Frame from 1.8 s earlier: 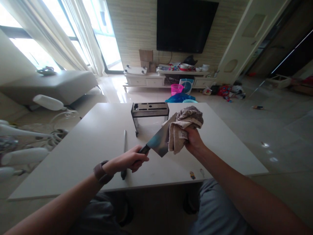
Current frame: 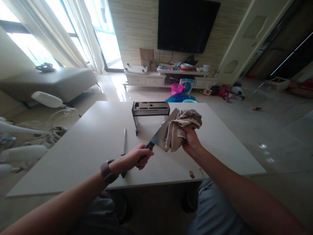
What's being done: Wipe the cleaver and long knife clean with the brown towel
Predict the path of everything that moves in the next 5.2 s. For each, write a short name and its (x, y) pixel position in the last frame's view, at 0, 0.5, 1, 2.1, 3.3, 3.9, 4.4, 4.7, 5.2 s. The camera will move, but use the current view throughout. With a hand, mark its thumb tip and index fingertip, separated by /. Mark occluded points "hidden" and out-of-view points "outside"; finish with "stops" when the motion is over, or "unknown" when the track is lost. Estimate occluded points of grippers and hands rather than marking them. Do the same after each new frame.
steel cleaver with black handle: (164, 131) (165, 119) (163, 127) (164, 121) (164, 121) (164, 121) (164, 121) (163, 122) (163, 139)
brown patterned towel: (181, 127) (166, 141) (183, 125) (167, 141) (167, 142) (167, 141) (167, 141) (169, 139) (187, 126)
right hand: (178, 126)/(180, 123) (161, 141)/(162, 135) (179, 125)/(181, 120) (163, 141)/(163, 136) (163, 140)/(164, 135) (163, 140)/(164, 135) (163, 140)/(164, 135) (166, 137)/(167, 132) (182, 126)/(183, 122)

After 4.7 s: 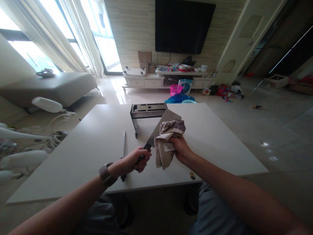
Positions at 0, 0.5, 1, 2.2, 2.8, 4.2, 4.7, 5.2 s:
steel cleaver with black handle: (162, 124) (162, 141) (162, 140) (160, 141) (161, 141) (161, 141) (161, 140) (162, 139)
brown patterned towel: (168, 140) (185, 126) (187, 125) (183, 128) (183, 128) (183, 128) (183, 128) (187, 123)
right hand: (165, 139)/(165, 133) (180, 127)/(182, 123) (182, 125)/(185, 121) (179, 127)/(180, 123) (179, 127)/(180, 124) (179, 127)/(180, 124) (179, 126)/(180, 123) (183, 122)/(184, 119)

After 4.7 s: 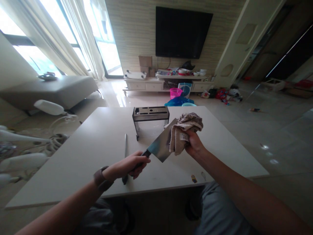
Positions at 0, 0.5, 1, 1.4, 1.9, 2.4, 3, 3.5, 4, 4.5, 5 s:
steel cleaver with black handle: (162, 143) (164, 141) (163, 127) (165, 121) (161, 133) (161, 137) (165, 136) (163, 126) (160, 131) (148, 127) (146, 129)
brown patterned towel: (184, 131) (188, 126) (174, 135) (168, 146) (177, 134) (178, 133) (189, 125) (173, 138) (198, 120) (188, 138) (183, 147)
left hand: (151, 160)/(145, 161) (152, 159)/(145, 161) (154, 155)/(148, 159) (153, 155)/(148, 157) (150, 157)/(146, 158) (151, 159)/(146, 160) (152, 156)/(146, 159) (154, 155)/(148, 158) (148, 156)/(141, 158) (137, 151)/(131, 159) (137, 155)/(132, 159)
right hand: (180, 129)/(181, 126) (184, 125)/(185, 122) (171, 135)/(172, 130) (163, 146)/(164, 139) (172, 134)/(174, 130) (175, 133)/(176, 128) (185, 123)/(187, 120) (169, 136)/(170, 132) (197, 119)/(198, 116) (188, 133)/(184, 135) unknown

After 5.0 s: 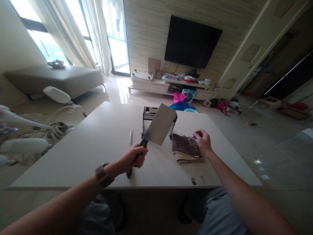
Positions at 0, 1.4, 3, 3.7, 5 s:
steel cleaver with black handle: (158, 127) (175, 114) (165, 116) (163, 124) (163, 124)
long thin steel rod with black handle: (131, 144) (131, 144) (124, 136) (129, 120) (128, 118)
left hand: (149, 150)/(143, 153) (150, 155)/(148, 154) (125, 138)/(124, 143) (132, 126)/(135, 130) (141, 115)/(143, 116)

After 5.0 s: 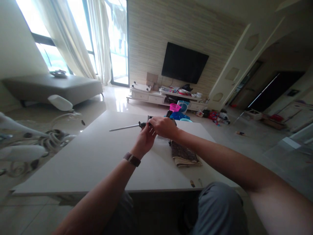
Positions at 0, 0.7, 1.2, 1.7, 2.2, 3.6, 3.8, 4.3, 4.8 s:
long thin steel rod with black handle: (138, 125) (167, 94) (173, 92) (168, 103) (164, 112) (163, 119) stops
left hand: (149, 123)/(151, 124) (151, 147)/(158, 137) (156, 145)/(158, 138) (156, 144)/(158, 140) (154, 145)/(157, 142) (153, 148)/(154, 148) (154, 150)/(156, 149) (150, 153)/(156, 152) (151, 154)/(153, 153)
right hand: (151, 125)/(150, 125) (173, 88)/(177, 82) (176, 77)/(181, 71) unknown

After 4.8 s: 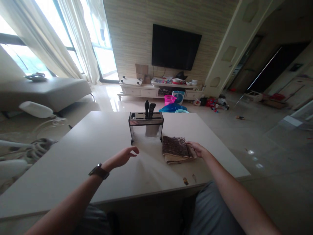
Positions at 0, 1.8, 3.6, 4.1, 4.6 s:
steel cleaver with black handle: (151, 127) (151, 127) (162, 96) (176, 132) (162, 142)
brown patterned towel: hidden (165, 150) (171, 146) (183, 147) (173, 151)
left hand: (135, 156)/(138, 155) (145, 146)/(145, 146) (135, 78)/(128, 80) (165, 154)/(157, 148) (165, 171)/(162, 165)

